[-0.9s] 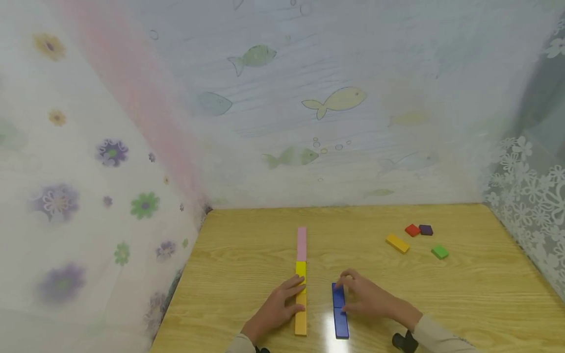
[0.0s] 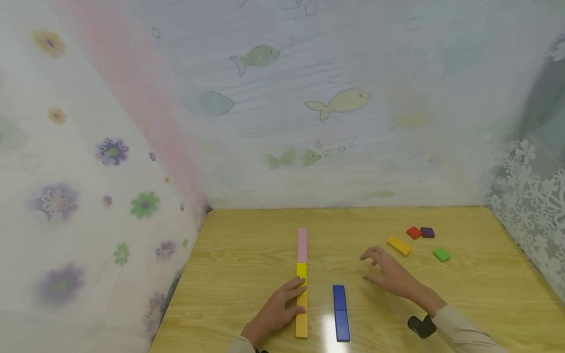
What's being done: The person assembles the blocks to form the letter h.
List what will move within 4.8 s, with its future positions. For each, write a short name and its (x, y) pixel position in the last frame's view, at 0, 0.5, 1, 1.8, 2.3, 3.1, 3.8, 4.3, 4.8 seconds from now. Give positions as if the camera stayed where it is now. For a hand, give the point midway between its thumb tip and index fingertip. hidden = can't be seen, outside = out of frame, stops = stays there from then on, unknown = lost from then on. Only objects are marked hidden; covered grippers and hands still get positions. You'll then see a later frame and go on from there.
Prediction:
orange rectangular block: (399, 245) (399, 245) (399, 245) (400, 245) (397, 245) (394, 245) (378, 244) (361, 249) (350, 252)
right hand: (359, 268) (374, 253) (386, 247) (398, 249) (395, 248) (392, 247) (376, 247) (360, 252) (350, 255)

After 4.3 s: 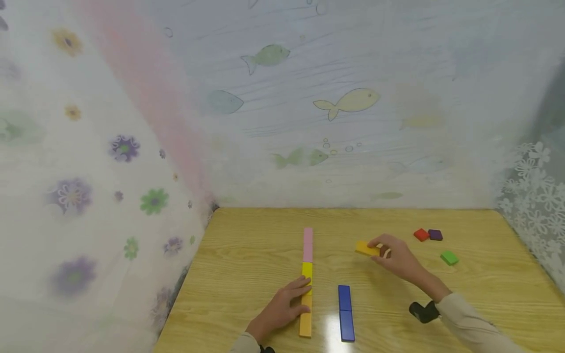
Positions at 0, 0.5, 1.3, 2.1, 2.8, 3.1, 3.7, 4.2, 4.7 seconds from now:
orange rectangular block: (368, 250) (357, 253) (346, 260) (333, 263) (327, 264) (325, 265) stops
right hand: (367, 253) (356, 255) (345, 263) (332, 265) (325, 266) stops

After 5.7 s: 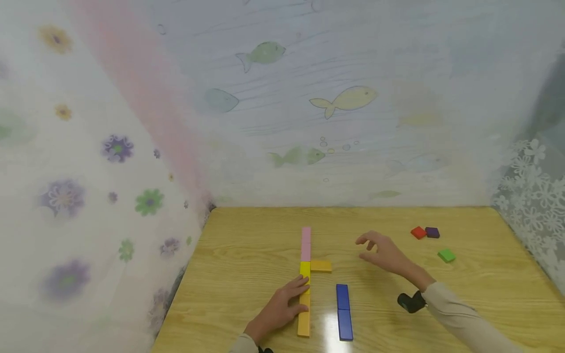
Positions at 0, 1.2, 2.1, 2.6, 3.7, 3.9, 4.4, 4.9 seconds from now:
green square block: (447, 255) (447, 255) (447, 255) (447, 255) (437, 253) (431, 250) (413, 248) (396, 250)
right hand: (354, 249) (399, 249) (430, 250) (441, 255) (432, 253) (425, 251) (409, 248) (392, 251)

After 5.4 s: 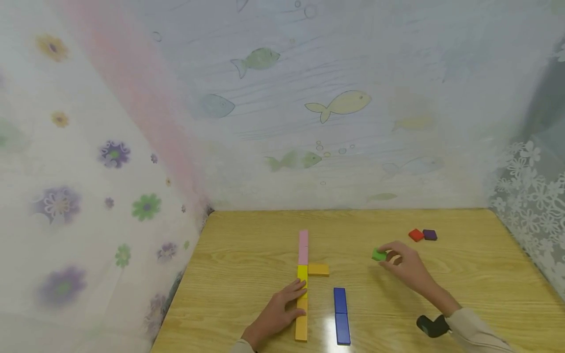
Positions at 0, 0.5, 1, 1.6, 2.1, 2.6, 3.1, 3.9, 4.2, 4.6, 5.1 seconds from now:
green square block: (380, 256) (367, 259) (358, 262) (349, 266) (342, 269) (337, 270) stops
right hand: (375, 257) (363, 260) (354, 263) (344, 267) (338, 270) (334, 272) (332, 271) (332, 270) (335, 263) (344, 257) (359, 250)

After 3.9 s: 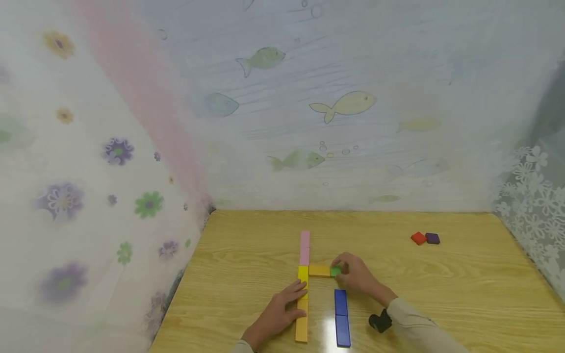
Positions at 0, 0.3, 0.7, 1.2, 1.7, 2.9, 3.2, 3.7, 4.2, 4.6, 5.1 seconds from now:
red square block: (418, 238) (418, 238) (418, 238) (418, 238) (418, 238) (418, 238) (418, 238) (417, 238) (417, 240) (414, 241) (401, 238)
right hand: (333, 271) (337, 264) (346, 259) (361, 252) (375, 247) (401, 239) (405, 240) (412, 238) (414, 240) (409, 241) (396, 238)

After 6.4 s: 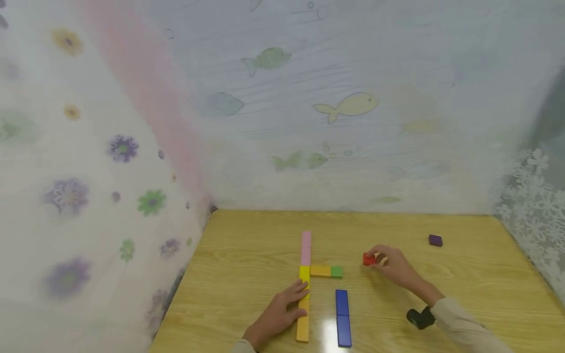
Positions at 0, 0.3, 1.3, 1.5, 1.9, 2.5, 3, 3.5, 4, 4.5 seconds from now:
red square block: (369, 260) (363, 262) (350, 269) stops
right hand: (365, 261) (359, 265) (346, 271) (344, 272) (344, 275) (351, 270) (369, 258) (388, 252) (404, 246) (422, 241)

